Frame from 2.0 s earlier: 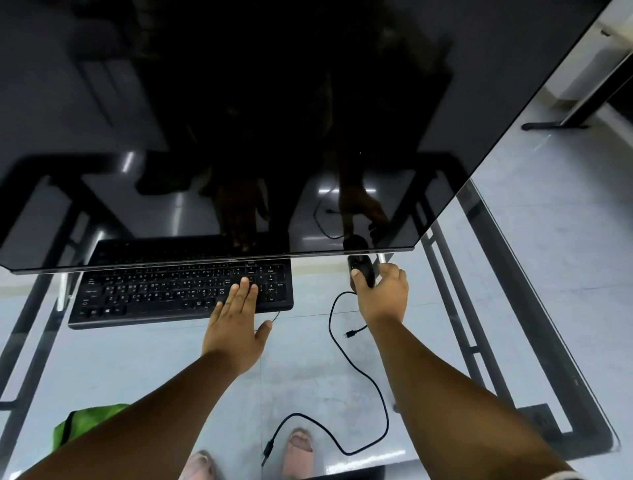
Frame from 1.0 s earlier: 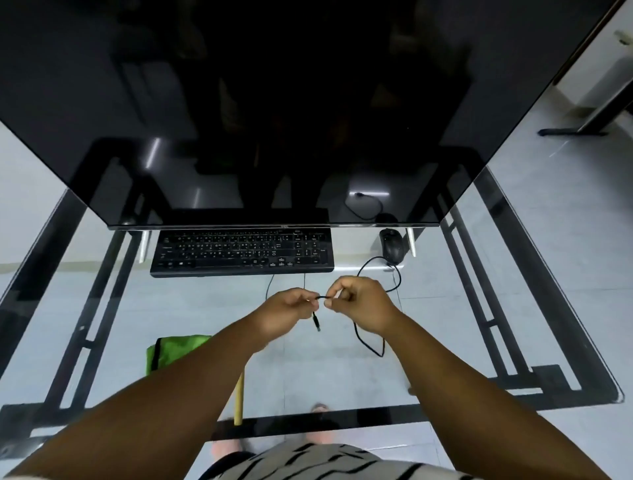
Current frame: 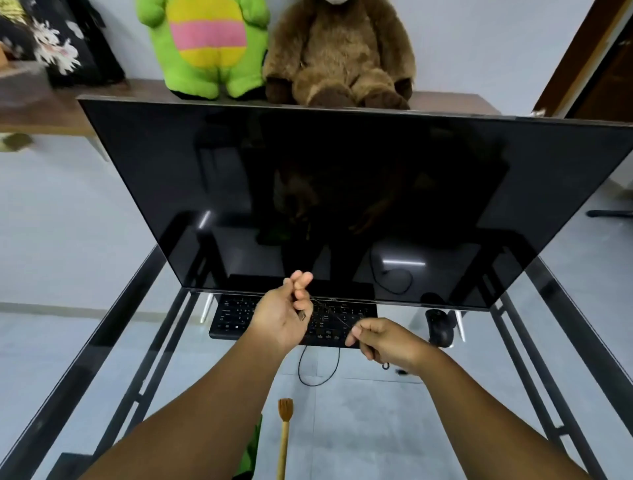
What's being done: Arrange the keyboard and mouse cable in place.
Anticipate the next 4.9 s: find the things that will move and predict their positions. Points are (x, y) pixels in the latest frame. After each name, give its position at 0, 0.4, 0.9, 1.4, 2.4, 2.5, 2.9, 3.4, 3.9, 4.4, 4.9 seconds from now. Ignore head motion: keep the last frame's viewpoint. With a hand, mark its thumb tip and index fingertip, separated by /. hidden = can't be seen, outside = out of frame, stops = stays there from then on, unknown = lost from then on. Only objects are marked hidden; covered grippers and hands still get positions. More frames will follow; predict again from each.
black USB cable: (334, 317) (325, 317) (335, 280) (326, 319) (338, 298) (340, 302) (320, 304) (330, 294) stops
left hand: (292, 282)/(303, 276) (247, 285)/(253, 274) (330, 326)/(341, 341) (280, 267)/(301, 264) (329, 328)/(353, 336) (331, 313)/(362, 337) (302, 278)/(310, 291) (312, 275)/(321, 287) (314, 273)/(328, 282) (308, 276)/(329, 280) (314, 288)/(327, 289)
right hand: (352, 327)/(348, 346) (355, 334)/(349, 346) (346, 257)/(350, 261) (352, 321)/(351, 339) (364, 231)/(351, 253) (369, 236)/(358, 255) (352, 313)/(352, 320) (365, 296)/(362, 303) (356, 294)/(350, 291) stops

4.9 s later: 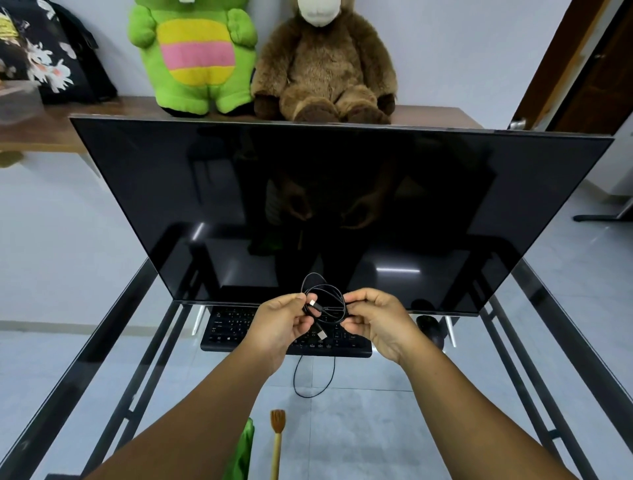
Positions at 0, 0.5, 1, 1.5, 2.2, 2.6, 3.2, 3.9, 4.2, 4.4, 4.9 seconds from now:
black USB cable: (324, 302) (338, 303) (362, 315) (372, 317) (371, 327) (385, 340) (391, 335) stops
left hand: (303, 297)/(316, 298) (333, 299)/(319, 297) (374, 329)/(357, 313) (388, 325)/(366, 313) (363, 331)/(361, 325) (378, 341)/(377, 336) (386, 327)/(375, 317) (393, 331)/(382, 318) (385, 328)/(378, 318) (369, 332)/(367, 321) (278, 370)/(279, 355)
right hand: (347, 307)/(341, 301) (352, 311)/(359, 308) (379, 323)/(386, 321) (389, 328)/(396, 327) (388, 332)/(392, 335) (414, 370)/(417, 349) (415, 379)/(417, 357) (415, 379)/(416, 357) (415, 378)/(416, 356) (413, 379)/(416, 355) (363, 392)/(368, 369)

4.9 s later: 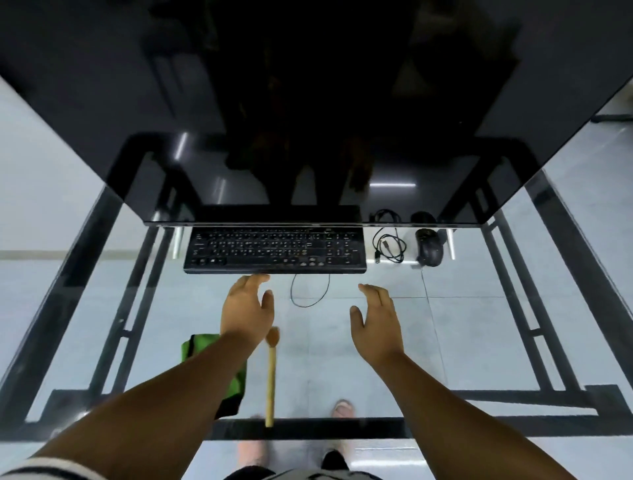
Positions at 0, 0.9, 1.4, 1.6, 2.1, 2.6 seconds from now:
green cloth with black trim: (213, 368) (200, 384) (196, 350) (186, 312) outside outside
wooden-handled brush: (271, 376) (267, 370) (275, 308) (265, 268) (84, 85) outside
left hand: (266, 292)/(266, 276) (203, 376)/(183, 373) (205, 324)/(200, 319) (190, 288)/(181, 288) outside outside
right hand: (355, 308)/(361, 286) (266, 363)/(274, 371) (269, 313)/(281, 307) (257, 273)/(270, 267) (77, 100)/(98, 83) outside

